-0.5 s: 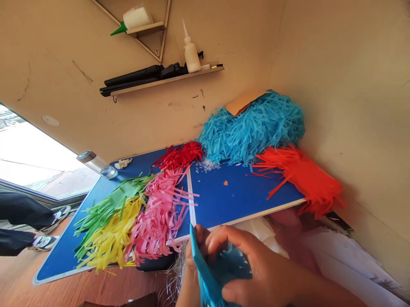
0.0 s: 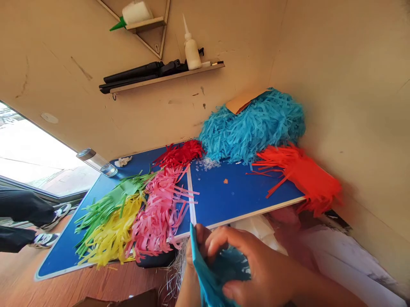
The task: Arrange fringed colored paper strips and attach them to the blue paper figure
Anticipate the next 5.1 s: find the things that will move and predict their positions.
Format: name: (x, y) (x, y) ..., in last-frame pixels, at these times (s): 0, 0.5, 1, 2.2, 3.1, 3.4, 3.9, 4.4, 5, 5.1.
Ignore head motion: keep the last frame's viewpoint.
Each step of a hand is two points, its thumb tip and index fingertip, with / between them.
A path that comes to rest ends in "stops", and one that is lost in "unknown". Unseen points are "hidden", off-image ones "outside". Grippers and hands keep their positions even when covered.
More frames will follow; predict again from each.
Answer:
stack of blue fringed paper: (215, 275) (211, 271) (219, 257) (224, 235) (221, 225) (220, 227) (216, 223) (214, 222) stops
left hand: (199, 230)/(200, 244) (191, 230)/(198, 239) (203, 231)/(205, 220) (215, 226)/(215, 210) (219, 224)/(214, 206) (218, 226)/(215, 205) (206, 216)/(207, 201) (204, 213)/(206, 202) (201, 207)/(206, 199) (201, 206)/(206, 197)
right hand: (230, 297)/(210, 261) (223, 268)/(208, 250) (217, 233)/(215, 231) (219, 215)/(219, 216) (221, 212)/(217, 210) (221, 212)/(217, 211) (223, 210)/(217, 213) (221, 209)/(219, 216) stops

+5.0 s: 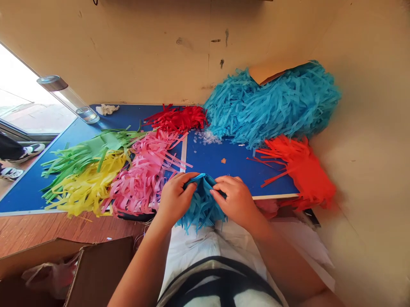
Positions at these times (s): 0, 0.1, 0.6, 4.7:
stack of blue fringed paper: (202, 200) (202, 200) (202, 201) (254, 172)
left hand: (194, 182)/(201, 174) (193, 181)/(201, 173) (191, 181)/(202, 177) (251, 160)/(252, 163)

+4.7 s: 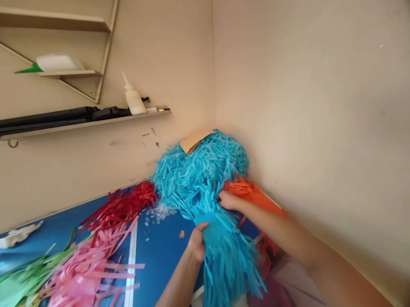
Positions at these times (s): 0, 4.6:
left hand: (210, 222)/(215, 223) outside

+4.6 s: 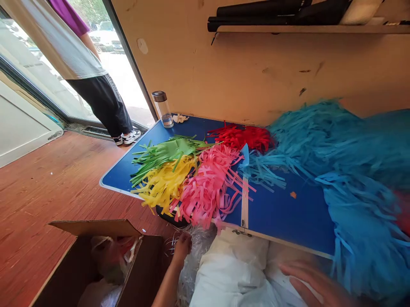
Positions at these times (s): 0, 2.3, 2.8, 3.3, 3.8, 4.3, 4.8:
orange fringed paper sheet: hidden outside outside outside (334, 180) (322, 182) (269, 172)

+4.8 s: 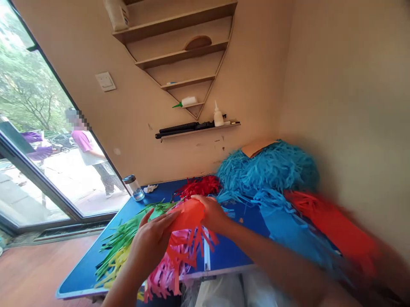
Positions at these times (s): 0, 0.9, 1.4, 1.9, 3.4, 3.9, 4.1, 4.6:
orange fringed paper sheet: (189, 215) (237, 236) (234, 240) (235, 242) (238, 237) (238, 235) (234, 236) (233, 239)
left hand: (168, 225)/(182, 211) (227, 253)/(238, 241) (208, 249)/(214, 231) (225, 243)/(226, 246) (226, 247)/(234, 243) (227, 241)/(234, 242) (227, 243)/(234, 243) (225, 240)/(227, 246)
right hand: (195, 213)/(190, 200) (246, 254)/(238, 242) (245, 250)/(239, 248) (245, 239)/(245, 239) (250, 237)/(249, 240) (251, 233)/(249, 238) (244, 239)/(238, 233) (243, 236)/(245, 239)

